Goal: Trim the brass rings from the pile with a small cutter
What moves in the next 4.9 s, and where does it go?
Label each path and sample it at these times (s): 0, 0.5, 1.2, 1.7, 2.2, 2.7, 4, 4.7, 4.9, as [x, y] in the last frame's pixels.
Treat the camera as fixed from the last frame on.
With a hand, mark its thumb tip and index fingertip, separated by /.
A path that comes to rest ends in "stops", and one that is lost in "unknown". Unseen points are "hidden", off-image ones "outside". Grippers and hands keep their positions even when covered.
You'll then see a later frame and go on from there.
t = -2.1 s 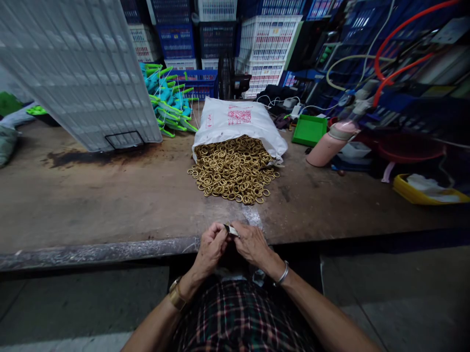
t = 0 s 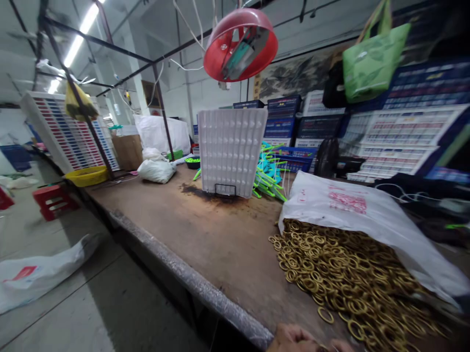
small white-handled cutter: hidden hidden [340, 351] outside outside [332, 323] [348, 345] outside outside
brass ring: [325, 315] [325, 315] [325, 315] [325, 315] [325, 315] [327, 310] [326, 350] stops

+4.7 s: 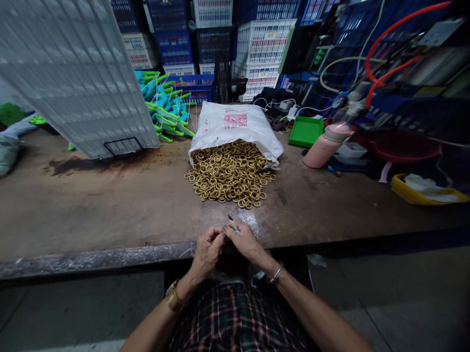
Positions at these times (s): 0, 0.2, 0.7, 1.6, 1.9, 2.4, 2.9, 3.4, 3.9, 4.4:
small white-handled cutter: [233, 223] [232, 223] [229, 234] [239, 211] [238, 204] [243, 209] [237, 218] [231, 225] [229, 233] [226, 236]
brass ring: hidden hidden hidden hidden hidden [239, 212] [224, 228] [222, 231] [221, 233] [218, 236]
left hand: [226, 233]/[226, 238] [226, 233]/[225, 238] [222, 230]/[221, 237] [217, 229]/[219, 238] [215, 232]/[218, 237] [215, 230]/[214, 235] [221, 225]/[224, 230] [223, 233]/[223, 240] [219, 232]/[219, 237] [219, 234]/[219, 241]
right hand: [225, 226]/[229, 234] [225, 227]/[228, 235] [231, 238]/[227, 240] [241, 215]/[239, 210] [241, 206]/[242, 202] [242, 210]/[240, 209] [226, 222]/[228, 224] [224, 227]/[229, 233] [230, 235]/[227, 238] [231, 239]/[226, 236]

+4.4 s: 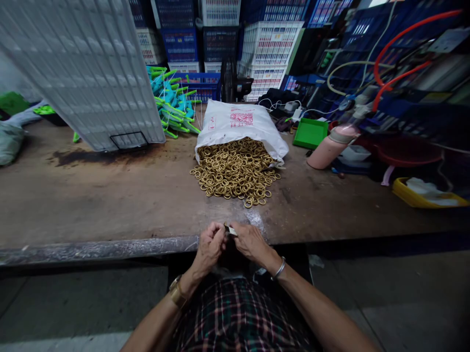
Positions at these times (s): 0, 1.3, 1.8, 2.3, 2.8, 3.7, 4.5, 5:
small white-handled cutter: [231, 231] [239, 212] [234, 216] [236, 215] [228, 227] [251, 202] [256, 203] [249, 212]
brass ring: hidden [230, 223] [224, 228] [226, 228] [221, 226] [225, 232] hidden hidden
small bunch of brass rings: hidden [214, 234] [213, 234] [213, 233] [210, 230] [217, 246] [219, 239] [226, 233]
left hand: [227, 228]/[226, 235] [226, 230]/[226, 225] [226, 229]/[225, 234] [224, 228]/[226, 233] [222, 222]/[222, 228] [224, 227]/[226, 234] [226, 223]/[225, 226] [231, 213]/[232, 218]
right hand: [236, 234]/[231, 231] [231, 219]/[229, 219] [223, 224]/[226, 229] [228, 222]/[229, 228] [234, 233]/[227, 231] [252, 203]/[254, 200] [254, 204]/[251, 205] [246, 214]/[243, 209]

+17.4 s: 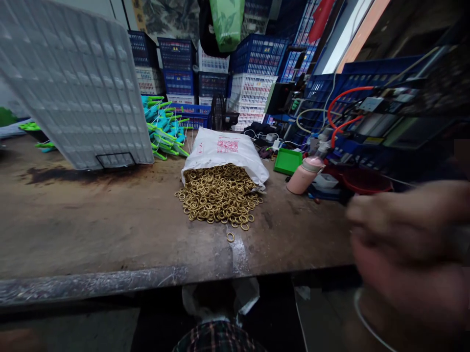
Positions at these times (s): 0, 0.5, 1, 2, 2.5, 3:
small white-handled cutter: hidden [249, 231] [236, 235] [230, 231] [226, 249] [228, 245]
brass ring: [231, 237] [231, 237] [229, 236] [228, 237] [218, 253] [216, 257]

